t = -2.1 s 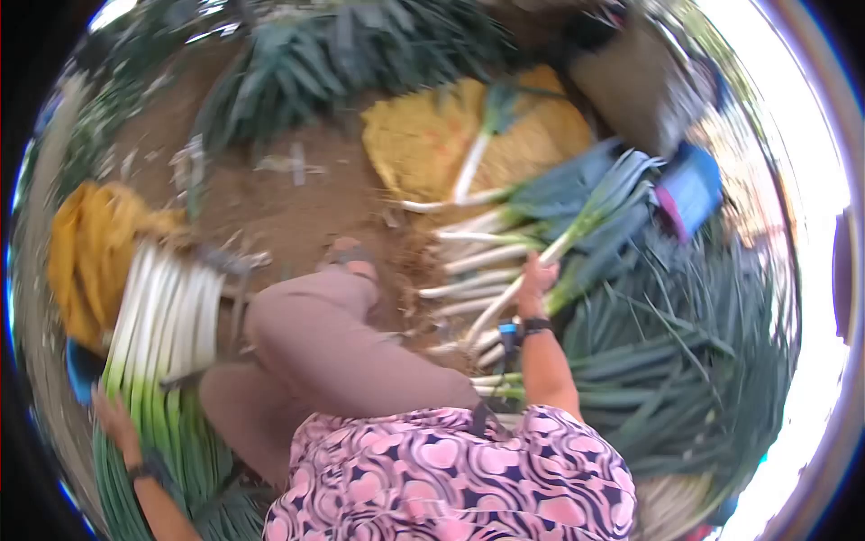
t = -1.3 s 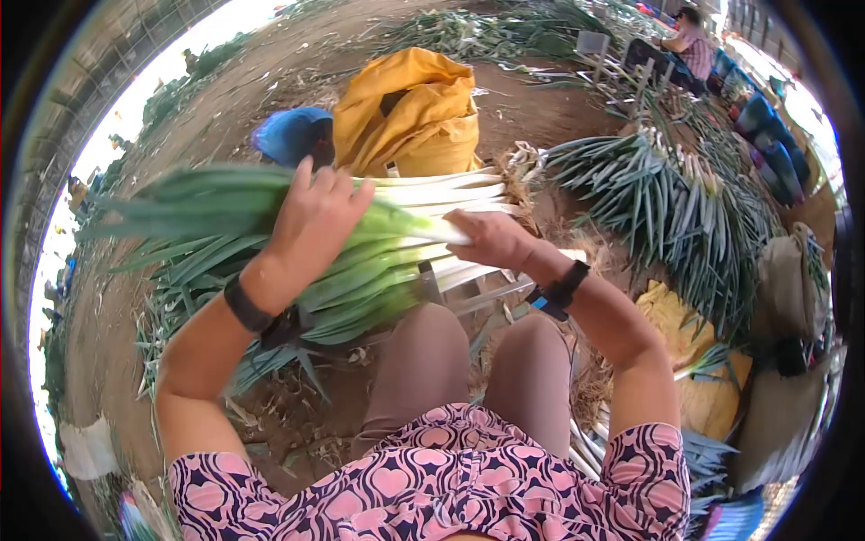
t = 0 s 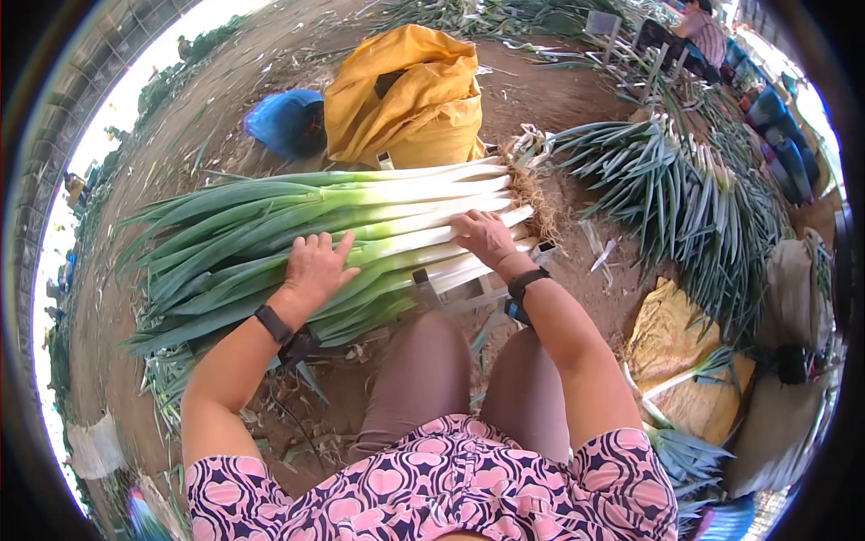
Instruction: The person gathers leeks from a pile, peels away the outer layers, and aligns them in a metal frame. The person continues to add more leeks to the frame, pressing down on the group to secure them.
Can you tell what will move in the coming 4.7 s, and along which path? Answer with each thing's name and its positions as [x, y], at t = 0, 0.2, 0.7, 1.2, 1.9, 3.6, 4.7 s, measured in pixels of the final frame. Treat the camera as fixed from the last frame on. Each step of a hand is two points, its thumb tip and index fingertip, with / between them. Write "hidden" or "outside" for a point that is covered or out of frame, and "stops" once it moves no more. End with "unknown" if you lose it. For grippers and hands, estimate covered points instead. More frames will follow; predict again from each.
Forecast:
leek with white stalk and green leaves: [365, 249] [354, 244] [354, 214] [354, 203] [353, 212] hidden hidden
leek with white stalk and green leaves: hidden hidden hidden hidden hidden [623, 497] [372, 233]
left hand: [352, 273]/[348, 234] [335, 270]/[332, 227] [334, 230]/[337, 197] [339, 223]/[339, 190] [337, 232]/[342, 202] [352, 227]/[353, 201] [329, 254]/[334, 221]
right hand: [455, 240]/[454, 225] [450, 231]/[449, 213] [453, 205]/[449, 192] [497, 194]/[491, 186] [498, 195]/[498, 191] [605, 481]/[610, 482] [417, 237]/[416, 215]

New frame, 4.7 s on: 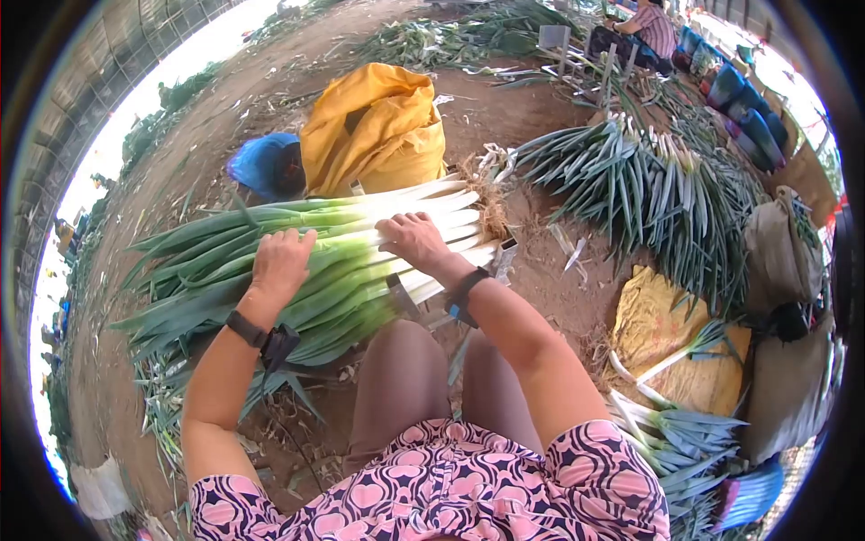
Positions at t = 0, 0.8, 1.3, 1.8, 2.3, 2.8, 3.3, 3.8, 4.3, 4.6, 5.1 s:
leek with white stalk and green leaves: [341, 243] [341, 235] [341, 234] [327, 239] [325, 236] [321, 234] [321, 234] [329, 236] [335, 239] [336, 238] [347, 238]
left hand: [306, 268]/[308, 237] [335, 257]/[334, 225] [339, 258]/[334, 231] [206, 232]/[191, 227] [315, 262]/[316, 231] [319, 262]/[318, 245] [306, 245]/[305, 230] [315, 253]/[312, 236] [319, 236]/[322, 217] [330, 242]/[325, 218] [341, 247]/[342, 224]
right hand: [382, 247]/[379, 228] [398, 235]/[388, 218] [400, 236]/[388, 221] [399, 236]/[387, 218] [400, 240]/[390, 217] [405, 243]/[398, 223] [405, 242]/[399, 225] [409, 245]/[400, 227] [405, 233]/[395, 217] [399, 231]/[394, 217] [395, 230]/[400, 203]

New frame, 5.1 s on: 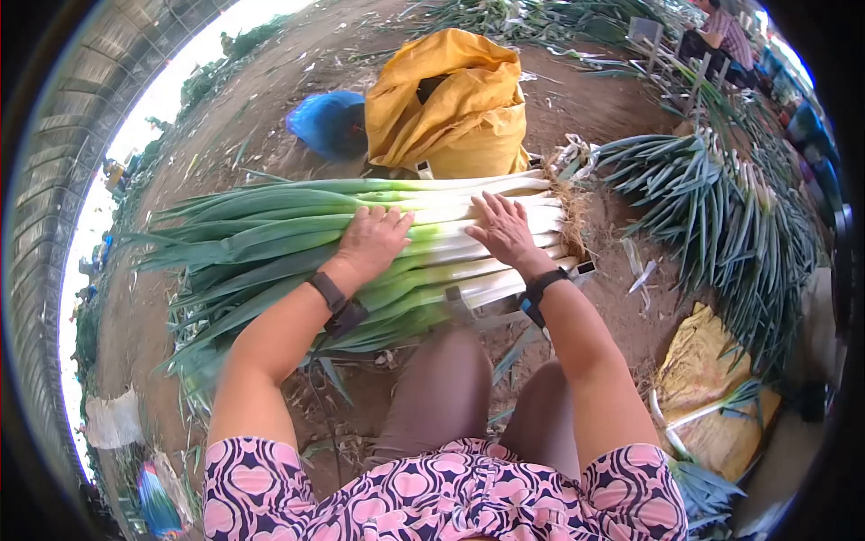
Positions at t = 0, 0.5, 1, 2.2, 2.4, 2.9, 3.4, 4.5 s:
leek with white stalk and green leaves: [412, 235] [419, 214] [414, 222] hidden hidden hidden hidden hidden
leek with white stalk and green leaves: hidden hidden hidden [612, 532] [610, 531] [662, 512] [776, 351] [397, 258]
left hand: [404, 243]/[409, 216] [402, 241]/[410, 214] [403, 244]/[411, 210] [386, 222]/[403, 195] [374, 224]/[392, 198] [362, 230]/[377, 201] [380, 234]/[387, 211] [384, 260]/[393, 231]
right hand: [467, 229]/[476, 198] [505, 199]/[505, 196] [510, 202]/[508, 197] [603, 523]/[602, 530] [602, 522]/[598, 529] [666, 501]/[660, 502] [759, 355]/[761, 350] [440, 275]/[429, 246]

